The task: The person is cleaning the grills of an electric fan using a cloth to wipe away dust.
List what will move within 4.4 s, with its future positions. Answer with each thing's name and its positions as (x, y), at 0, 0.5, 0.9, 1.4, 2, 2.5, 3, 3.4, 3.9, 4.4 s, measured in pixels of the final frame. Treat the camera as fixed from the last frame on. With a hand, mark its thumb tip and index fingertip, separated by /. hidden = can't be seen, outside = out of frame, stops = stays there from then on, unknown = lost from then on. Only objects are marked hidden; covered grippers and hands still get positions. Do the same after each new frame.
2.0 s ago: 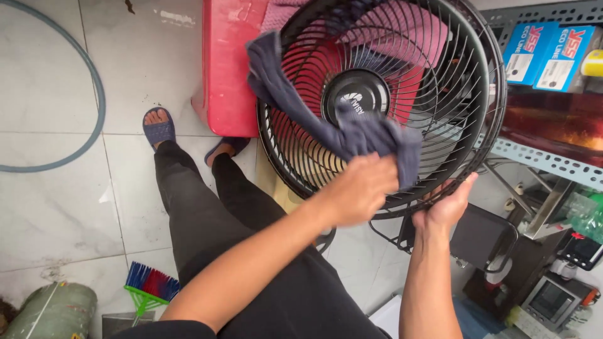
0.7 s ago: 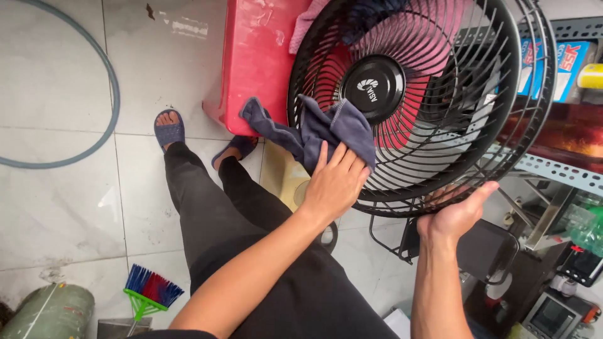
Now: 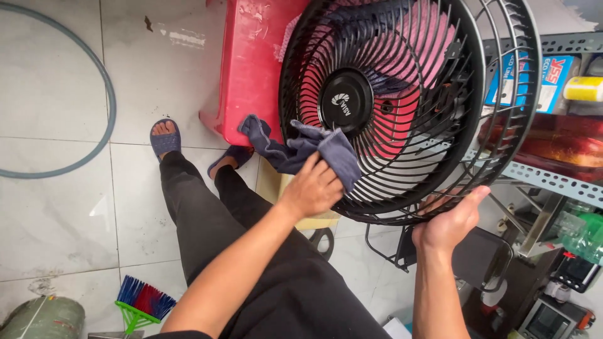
black round fan grills: (396, 102) (399, 103) (398, 103) (393, 109) (394, 108) (395, 108) (397, 103) (391, 95) (402, 98) (408, 95)
dark blue-grey cloth: (311, 153) (312, 147) (306, 142) (304, 155) (304, 148) (311, 155) (289, 127) (308, 162) (279, 76) (268, 111)
left hand: (345, 189)/(344, 179) (347, 188)/(345, 184) (338, 182)/(336, 178) (326, 186)/(328, 187) (328, 174)/(336, 182) (338, 189)/(340, 190) (329, 142)/(336, 133) (341, 202)/(347, 198) (300, 75)/(301, 59) (284, 115)/(288, 116)
right hand: (488, 189)/(445, 210) (497, 181)/(455, 200) (493, 183)/(451, 203) (492, 186)/(453, 199) (493, 182)/(455, 187) (493, 181)/(455, 189) (498, 178)/(461, 192) (495, 175)/(462, 177) (497, 179)/(463, 165) (504, 173)/(477, 164)

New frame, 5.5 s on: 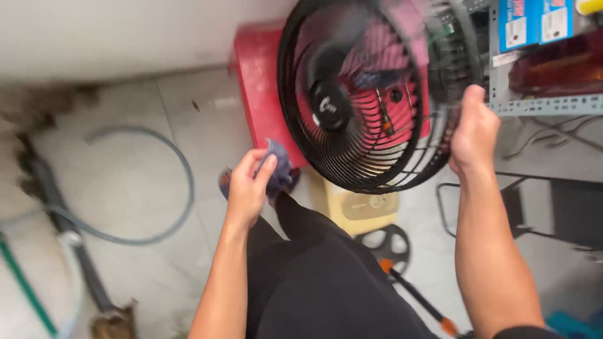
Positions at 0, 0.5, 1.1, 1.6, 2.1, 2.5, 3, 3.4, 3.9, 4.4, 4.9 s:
black round fan grills: (375, 92) (352, 79) (405, 82) (433, 40) (409, 23) (382, 8) (361, 31) (394, 30) (395, 29) (398, 36) (391, 37)
dark blue-grey cloth: (275, 168) (319, 132) (340, 104) (401, 139) (413, 125) (394, 116) (373, 50) (379, 56) (391, 79) (371, 107) (395, 71)
left hand: (274, 158)/(277, 155) (338, 90)/(334, 87) (377, 59)/(368, 46) (398, 21)/outside (387, 10)/outside (385, 37)/outside (356, 3)/outside (378, 8)/outside (370, 35)/outside (374, 38)/outside (369, 36)/outside
right hand: (476, 87)/(457, 121) (343, 28)/(376, 31) (344, 102)/(340, 103) (410, 131)/(401, 134) (439, 116)/(427, 103) (437, 105)/(403, 86) (370, 62)/(371, 51) (371, 54)/(365, 38) (385, 70)/(376, 56) (386, 97)/(376, 90) (374, 61)/(373, 44)

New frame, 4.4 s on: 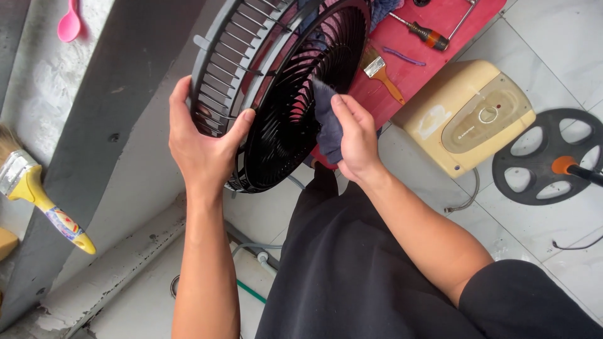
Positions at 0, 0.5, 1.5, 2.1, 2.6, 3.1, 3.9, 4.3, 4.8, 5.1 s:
black round fan grills: (278, 83) (273, 90) (267, 92) (263, 93) (269, 94) (272, 95) (273, 95) (270, 90) stops
dark blue-grey cloth: (327, 121) (304, 104) (304, 99) (326, 94) (316, 100) (334, 95) (321, 98) (332, 89) (324, 95) (328, 89)
left hand: (255, 111)/(190, 78) (250, 116)/(185, 83) (243, 127)/(181, 101) (237, 137)/(176, 114) (245, 140)/(184, 114) (245, 146)/(183, 121) (247, 148)/(186, 120) (241, 154)/(180, 128) (244, 151)/(182, 122) (245, 155)/(183, 128)
right hand: (335, 103)/(324, 100) (278, 115)/(265, 107) (277, 113)/(264, 102) (303, 101)/(294, 85) (282, 110)/(273, 101) (313, 97)/(305, 84) (293, 110)/(286, 94) (312, 97)/(306, 84) (288, 109)/(284, 96) (298, 105)/(292, 91)

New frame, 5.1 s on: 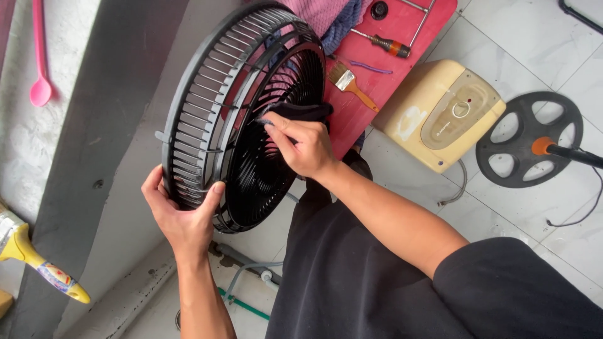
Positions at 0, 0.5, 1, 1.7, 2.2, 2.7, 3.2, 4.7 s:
black round fan grills: (243, 117) (231, 133) (232, 157) (236, 149) (239, 150) (240, 153) (242, 156) (246, 156)
dark blue-grey cloth: (296, 112) (293, 115) (272, 143) (284, 140) (286, 139) (283, 145) (299, 134) (290, 144)
left hand: (224, 185)/(162, 167) (161, 194)/(168, 196) (169, 196)/(185, 215) (180, 207)/(193, 228) (182, 206)/(194, 228) (185, 211)/(195, 236) (180, 212)/(190, 216) (186, 197)/(200, 200)
right hand: (269, 131)/(262, 118) (263, 128)/(254, 114) (250, 163)/(237, 154) (260, 167)/(247, 161) (272, 155)/(260, 144) (261, 171)/(249, 164) (275, 155)/(264, 145) (276, 161)/(267, 154)

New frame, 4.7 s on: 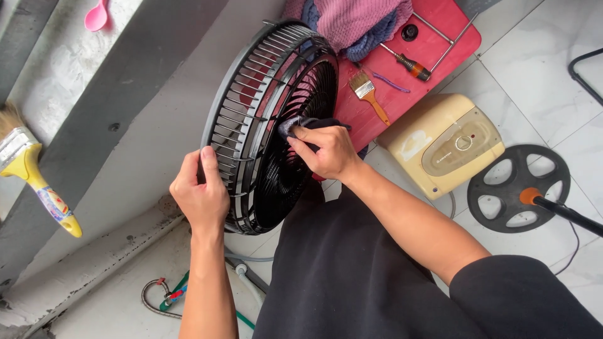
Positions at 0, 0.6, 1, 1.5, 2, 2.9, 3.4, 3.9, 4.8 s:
black round fan grills: (269, 127) (276, 128) (266, 134) (256, 137) (259, 129) (276, 122) (271, 121) (266, 117) (273, 115)
dark blue-grey cloth: (311, 127) (329, 139) (351, 138) (353, 160) (351, 153) (341, 133) (351, 156) (312, 121) (320, 116)
left hand: (205, 151)/(215, 158) (212, 150)/(216, 146) (199, 153)/(204, 150) (190, 153)/(196, 152) (198, 138)/(201, 140) (210, 153)/(219, 172) (209, 144)/(218, 166) (199, 139)/(206, 132) (204, 124)/(212, 130)
right hand: (294, 139)/(287, 131) (334, 128)/(324, 120) (364, 112)/(338, 114) (359, 143)/(353, 140) (358, 126)/(356, 128) (337, 147)/(344, 140) (361, 128)/(353, 142) (296, 148)/(295, 155) (311, 128)/(318, 157)

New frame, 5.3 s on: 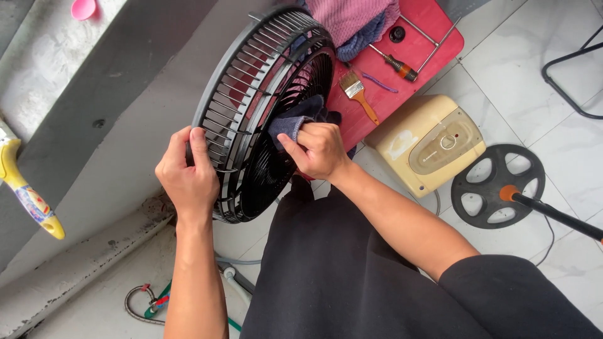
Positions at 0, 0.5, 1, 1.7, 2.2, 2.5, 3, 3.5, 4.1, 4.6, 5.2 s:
black round fan grills: (264, 115) (265, 117) (261, 118) (260, 119) (262, 123) (263, 120) (255, 122) (261, 123) (262, 123) (262, 128) (257, 129)
dark blue-grey cloth: (297, 121) (308, 115) (296, 115) (309, 116) (299, 115) (301, 114) (319, 115) (308, 108) (332, 109) (312, 99) (313, 104)
left hand: (194, 129)/(204, 133) (196, 133)/(203, 138) (190, 136)/(200, 140) (186, 147)/(196, 151) (189, 148)/(198, 150) (191, 150)/(200, 153) (185, 149)/(195, 153) (188, 154)/(197, 156) (189, 153)/(197, 157) (191, 160)/(200, 163) (180, 160)/(192, 169)
right hand: (280, 134)/(305, 149) (302, 124)/(312, 148) (281, 131)/(300, 145) (304, 121)/(317, 147) (288, 128)/(309, 148) (294, 125)/(314, 146) (317, 119)/(323, 149) (298, 118)/(319, 140) (345, 104)/(352, 132) (303, 113)/(315, 141) (304, 113)/(317, 138)

